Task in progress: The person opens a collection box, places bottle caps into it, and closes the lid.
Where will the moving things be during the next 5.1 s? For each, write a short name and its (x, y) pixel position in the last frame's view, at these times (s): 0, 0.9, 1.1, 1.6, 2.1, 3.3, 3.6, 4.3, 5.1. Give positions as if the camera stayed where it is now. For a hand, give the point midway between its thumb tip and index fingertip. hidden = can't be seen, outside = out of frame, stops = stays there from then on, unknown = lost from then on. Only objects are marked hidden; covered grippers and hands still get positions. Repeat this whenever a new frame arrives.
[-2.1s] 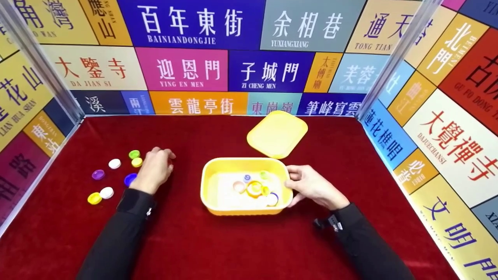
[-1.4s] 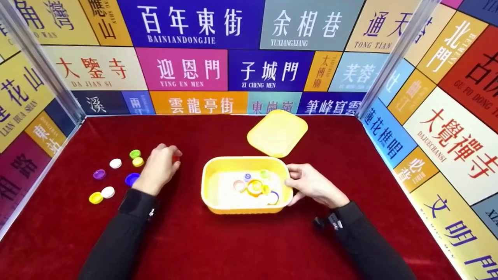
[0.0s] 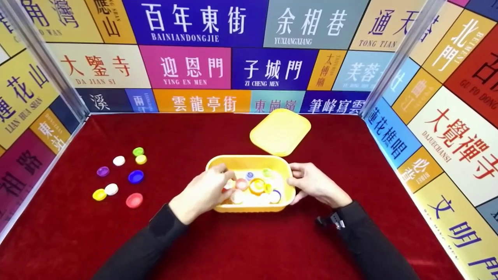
green bottle cap: (138, 151) (138, 151) (138, 151) (138, 151) hidden hidden (167, 150) (214, 173) (227, 184)
left hand: (239, 182) (234, 171) (229, 164) (198, 147) (166, 143) (161, 151) (177, 147) (226, 168) (233, 176)

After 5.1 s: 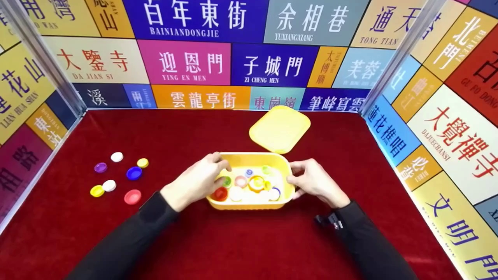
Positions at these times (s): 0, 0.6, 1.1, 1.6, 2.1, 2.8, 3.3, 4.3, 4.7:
yellow bottle cap: (142, 163) (142, 163) (142, 163) (145, 163) (147, 163) (149, 164) (159, 158) (219, 181) (222, 185)
left hand: (233, 173) (226, 166) (208, 153) (166, 155) (156, 161) (155, 159) (167, 155) (230, 177) (233, 181)

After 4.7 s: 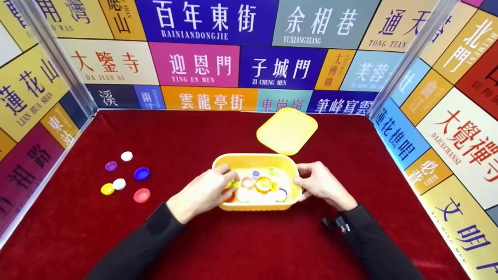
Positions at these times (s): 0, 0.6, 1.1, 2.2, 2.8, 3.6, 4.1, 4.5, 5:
blue bottle cap: (141, 173) (141, 173) (141, 173) hidden hidden (166, 161) (198, 159) (225, 177) (235, 200)
left hand: (241, 181) (242, 180) (231, 170) (172, 162) (156, 169) (177, 158) (210, 155) (237, 174) (242, 181)

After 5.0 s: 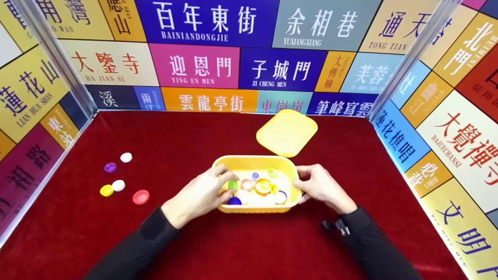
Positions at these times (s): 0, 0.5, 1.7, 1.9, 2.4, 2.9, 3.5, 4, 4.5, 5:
purple bottle cap: (110, 167) (110, 167) hidden hidden hidden hidden hidden (145, 154) (184, 158) (214, 172)
left hand: (241, 183) (238, 179) (160, 140) (146, 142) (133, 156) (123, 160) (125, 157) (155, 151) (197, 154) (226, 170)

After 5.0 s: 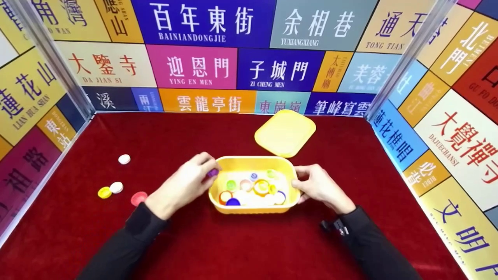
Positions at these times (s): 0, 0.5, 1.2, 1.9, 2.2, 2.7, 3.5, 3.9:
purple bottle cap: (212, 173) (217, 177) (222, 183) stops
left hand: (224, 170) (229, 179) (223, 171) (193, 151) (175, 146) (152, 148) (140, 158) (138, 159)

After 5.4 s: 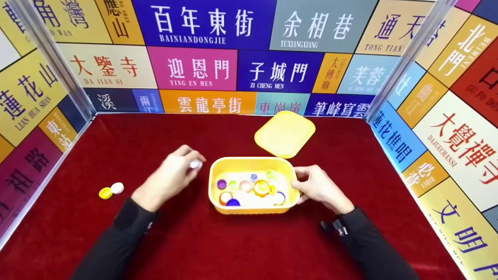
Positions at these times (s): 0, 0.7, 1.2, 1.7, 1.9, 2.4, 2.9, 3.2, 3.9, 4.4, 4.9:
white bottle cap: (196, 164) (220, 185) stops
yellow bottle cap: (105, 193) (105, 193) (105, 193) (105, 193) (105, 193) (106, 192) (106, 191) (110, 191) (120, 185) (143, 169) (198, 166)
white bottle cap: (117, 187) (117, 187) (117, 187) (117, 187) (117, 187) (117, 187) (122, 192) (122, 192) (134, 185) stops
left hand: (207, 160) (233, 181) (232, 180) (213, 169) (190, 167) (129, 175) (124, 184) (129, 185) (132, 182) (156, 165) (209, 164)

